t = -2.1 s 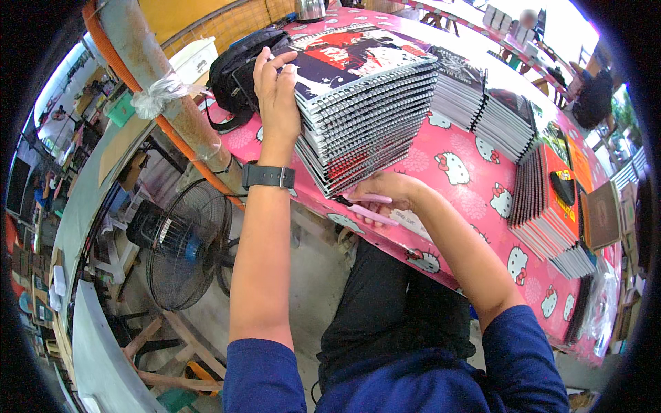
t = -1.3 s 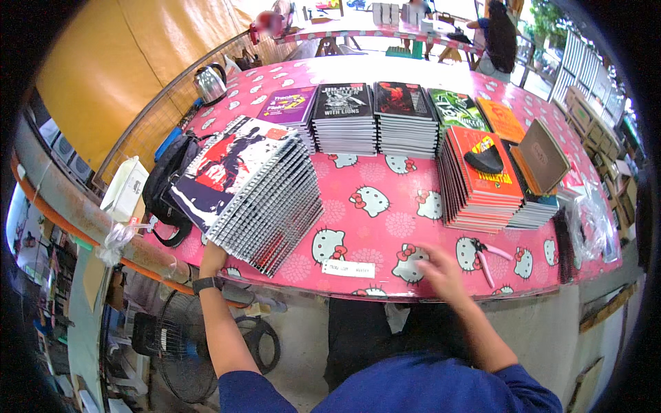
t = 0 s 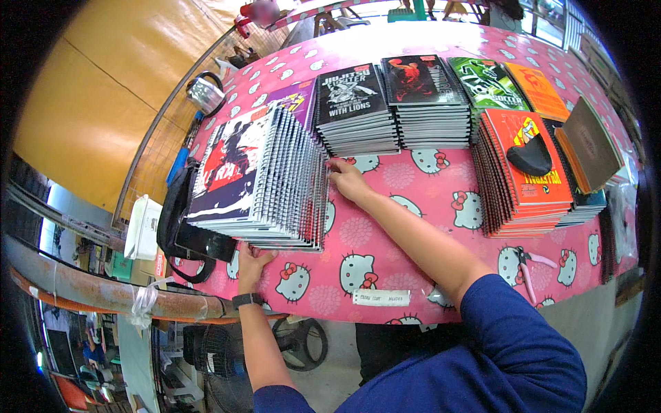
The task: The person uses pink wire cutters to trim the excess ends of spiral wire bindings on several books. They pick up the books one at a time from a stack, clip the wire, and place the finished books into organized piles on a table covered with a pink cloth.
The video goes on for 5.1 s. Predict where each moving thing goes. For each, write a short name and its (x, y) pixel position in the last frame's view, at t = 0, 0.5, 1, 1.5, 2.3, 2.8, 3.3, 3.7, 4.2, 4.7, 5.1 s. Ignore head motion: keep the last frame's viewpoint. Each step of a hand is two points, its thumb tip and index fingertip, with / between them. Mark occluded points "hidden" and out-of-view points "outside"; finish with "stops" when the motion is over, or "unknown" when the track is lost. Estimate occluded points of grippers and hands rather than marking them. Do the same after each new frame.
stack of navy and white karate notebooks: (245, 172) (237, 182) (242, 175) (301, 212) (384, 285) (393, 267) (402, 278) (402, 269) (358, 189) (352, 183) (349, 184)
stack of red baseball notebooks: (296, 225) (270, 204) stops
left hand: (273, 257)/(257, 236) (188, 240)/(207, 225) (198, 166)/(213, 169) (253, 227)/(270, 222) (354, 305)/(345, 277) (352, 280)/(333, 249) (351, 299)/(361, 279) (331, 316)/(353, 284) (300, 225)/(322, 209) (326, 229)/(317, 223) (323, 234)/(318, 221)
right hand: (321, 180)/(320, 168) (310, 195)/(307, 174) (306, 184)/(304, 191) (376, 219)/(356, 219) (562, 209)/(567, 200) (437, 260)/(442, 222) (453, 282)/(444, 244) (447, 288)/(443, 247) (402, 197)/(395, 176) (386, 170)/(385, 155) (404, 137)/(419, 105)

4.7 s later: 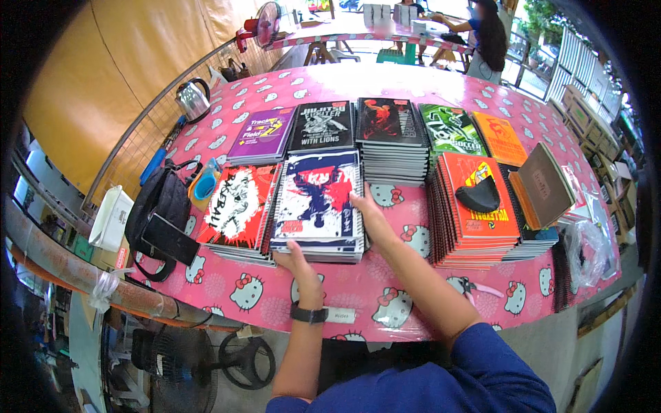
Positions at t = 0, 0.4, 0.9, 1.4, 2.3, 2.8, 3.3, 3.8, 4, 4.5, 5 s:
stack of red baseball notebooks: (240, 210) (240, 210) (240, 210) (246, 208) (247, 211) (233, 270) (218, 272) (237, 249) (226, 278) stops
left hand: (288, 243)/(280, 237) (284, 247)/(282, 235) (283, 270)/(263, 255) (194, 212)/(225, 219) (207, 225)/(223, 220) (189, 282)/(203, 276) (183, 285)/(197, 276) (193, 289)/(202, 279) (187, 267)/(201, 258) (197, 266)/(209, 257) (188, 261)/(211, 257)
right hand: (351, 197)/(352, 184) (372, 169)/(391, 142) (391, 150)/(389, 139) (291, 282)/(290, 263) (268, 286)/(284, 249) (287, 280)/(287, 270) (254, 262)/(256, 261) (259, 228)/(259, 206) (253, 254)/(266, 240) (252, 281)/(256, 244) (275, 279)/(279, 269)

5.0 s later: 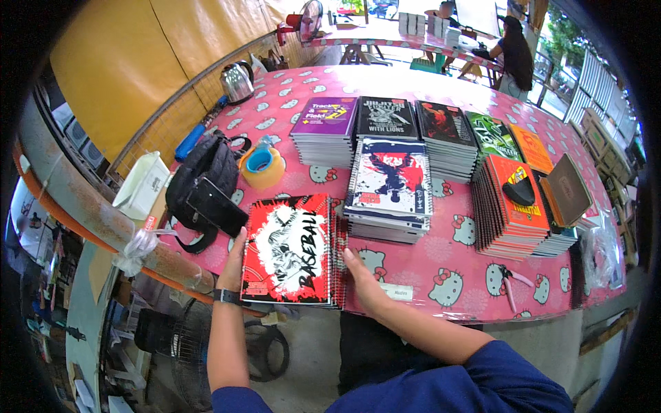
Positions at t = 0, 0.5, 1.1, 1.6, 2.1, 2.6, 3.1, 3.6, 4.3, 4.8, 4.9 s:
pink wire cutters: (510, 280) (510, 280) (510, 280) (510, 280) (510, 280) (510, 280) (510, 280) (513, 284) (539, 280) stops
stack of red baseball notebooks: (290, 251) (290, 244) (294, 240) (299, 186) (310, 179) (305, 176) (303, 168) (315, 165) stops
left hand: (244, 227)/(267, 227) (244, 225)/(265, 224) (252, 270)/(257, 255) (255, 201)/(263, 189) (262, 193)/(264, 187) (260, 193)/(267, 190) (255, 194)/(253, 190) (439, 276)/(438, 259) (475, 256)/(471, 222) (470, 254)/(463, 225) (473, 258)/(463, 230)
right hand: (345, 250)/(340, 245) (327, 249)/(327, 238) (331, 258)/(329, 244) (324, 208)/(327, 200) (444, 216)/(438, 205) (412, 177)/(407, 174) (418, 183)/(416, 175) (509, 296)/(523, 280) (508, 260)/(519, 249) (508, 264)/(523, 249) (508, 272)/(525, 255)

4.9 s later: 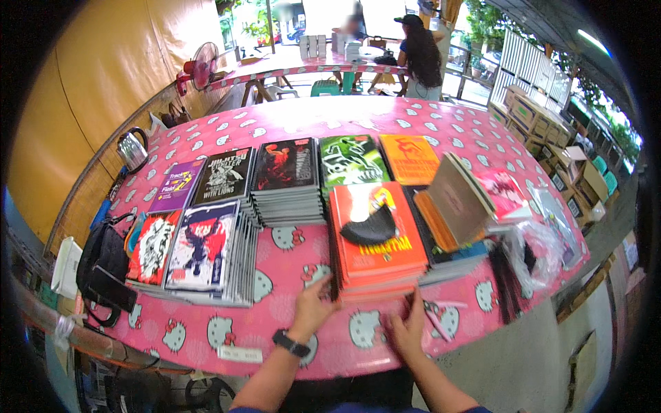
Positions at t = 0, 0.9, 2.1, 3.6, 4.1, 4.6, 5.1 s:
stack of orange volleyball notebooks: (375, 237) (382, 253) stops
brown wooden book stand: (453, 204) (453, 204) (396, 316) (361, 339) stops
stack of unbound pink tennis books: (501, 193) (501, 193) (482, 195) (489, 197) (508, 146) (437, 189) (442, 191)
left hand: (344, 305)/(328, 276) (312, 326)/(301, 300) (379, 314)/(376, 296) (478, 177)/(466, 187) (504, 149)/(499, 136) (438, 197)/(434, 169) (438, 191)/(425, 158)
right hand: (393, 311)/(416, 287) (472, 302)/(473, 290) (510, 195)/(505, 205) (516, 197)/(513, 208) (546, 176)/(537, 175) (482, 215)/(487, 188) (518, 173)/(550, 143)

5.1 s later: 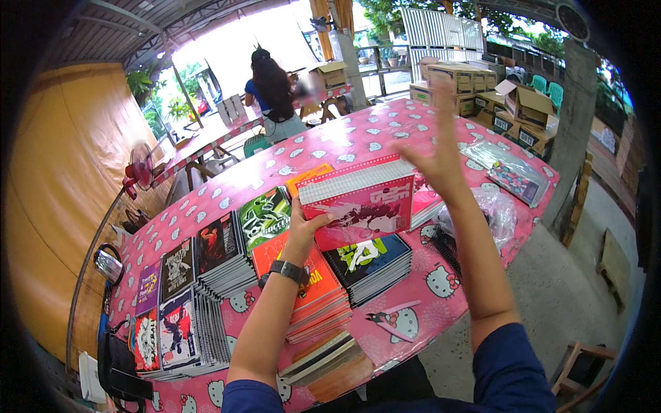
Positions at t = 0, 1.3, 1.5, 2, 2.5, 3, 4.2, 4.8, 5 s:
black curved tool: (282, 275) (282, 275) (287, 272) (238, 311) (264, 286) (259, 342) stops
stack of unbound pink tennis books: (358, 204) (340, 217) stops
stack of unbound pink tennis books: (426, 198) (426, 198) (426, 198) (426, 198) (426, 198) (421, 194) (396, 208) stops
left hand: (332, 215)/(314, 190) (292, 211)/(301, 225) (297, 289)/(285, 250) (247, 293)/(245, 285) (275, 287)/(249, 271) (257, 333)/(236, 322) (232, 341)/(221, 331) (229, 350)/(217, 342) (231, 354)/(218, 347)
right hand: (390, 162)/(420, 107) (366, 195)/(371, 207) (366, 195)/(369, 205) (378, 179)/(378, 193) (377, 196)/(374, 201) (439, 169)/(448, 178) (429, 183)/(435, 194) stops

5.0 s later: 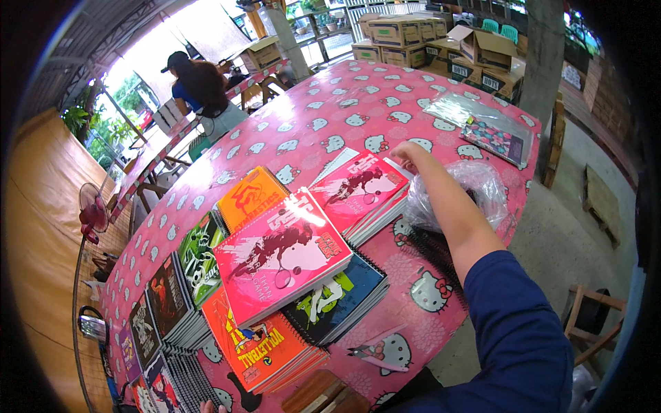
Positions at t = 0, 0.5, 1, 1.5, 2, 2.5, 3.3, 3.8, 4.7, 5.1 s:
stack of unbound pink tennis books: (360, 193) (364, 191) (364, 191) (361, 185) (445, 112) outside outside outside outside outside
left hand: (224, 407)/(210, 402) outside/(224, 411) outside/(229, 411) outside (262, 321)/(210, 204) outside outside outside outside outside
right hand: (389, 157)/(400, 168) (396, 156)/(403, 164) (383, 154)/(387, 168) (381, 168)/(380, 171) (521, 115)/(498, 97) outside outside outside outside outside/(222, 412)

